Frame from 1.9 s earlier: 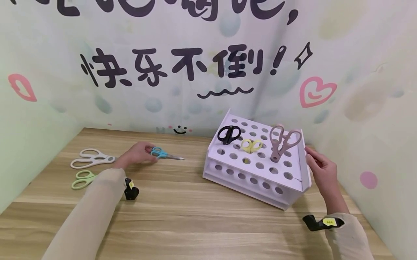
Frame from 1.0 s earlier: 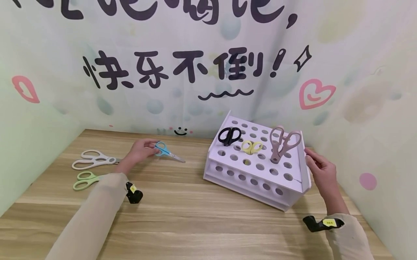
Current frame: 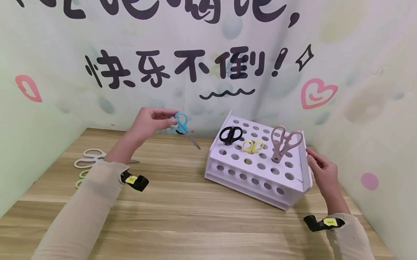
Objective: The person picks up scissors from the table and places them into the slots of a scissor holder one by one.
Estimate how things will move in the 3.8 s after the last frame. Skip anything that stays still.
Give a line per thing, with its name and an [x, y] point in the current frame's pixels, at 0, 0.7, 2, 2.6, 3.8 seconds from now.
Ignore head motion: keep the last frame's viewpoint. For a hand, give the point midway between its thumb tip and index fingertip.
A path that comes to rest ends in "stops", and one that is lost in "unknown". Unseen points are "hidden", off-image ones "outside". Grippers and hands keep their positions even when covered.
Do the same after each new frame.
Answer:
small blue scissors: [184, 130] [218, 131] [224, 149] stops
left hand: [177, 117] [215, 117] [227, 142] [225, 136] [139, 132]

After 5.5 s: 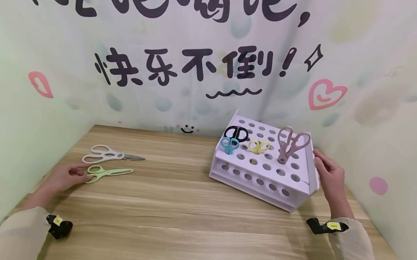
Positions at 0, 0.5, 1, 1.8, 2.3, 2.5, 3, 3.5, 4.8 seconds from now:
light green scissors: [106, 173] [106, 172] [104, 172] [102, 170] [105, 167] [108, 165] [123, 160] [160, 150] [256, 146]
left hand: [92, 171] [92, 171] [90, 171] [85, 166] [94, 156] [98, 154] [115, 148] [151, 135] [257, 131]

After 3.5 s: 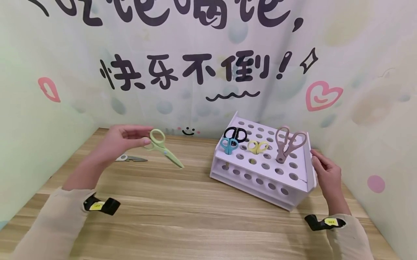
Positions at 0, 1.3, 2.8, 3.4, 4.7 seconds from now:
light green scissors: [162, 149] [254, 145] [254, 160] stops
left hand: [153, 136] [255, 131] [259, 151] [241, 137] [110, 147]

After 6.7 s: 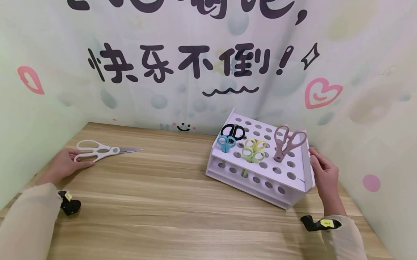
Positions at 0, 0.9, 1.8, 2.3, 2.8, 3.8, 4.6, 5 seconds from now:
large white scissors: [107, 151] [107, 145] [126, 138] [150, 140] [183, 147] [266, 137] [283, 149] [284, 150]
left hand: [88, 163] [86, 146] [104, 128] [134, 123] [169, 123] [256, 110] [282, 136] [284, 136]

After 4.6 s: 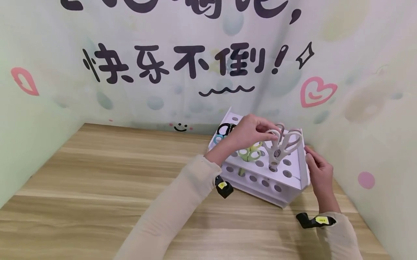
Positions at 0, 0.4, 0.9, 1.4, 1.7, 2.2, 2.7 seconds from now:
left hand: [278, 135] [279, 134] [282, 141] [282, 141] [281, 141] [277, 135] [263, 130]

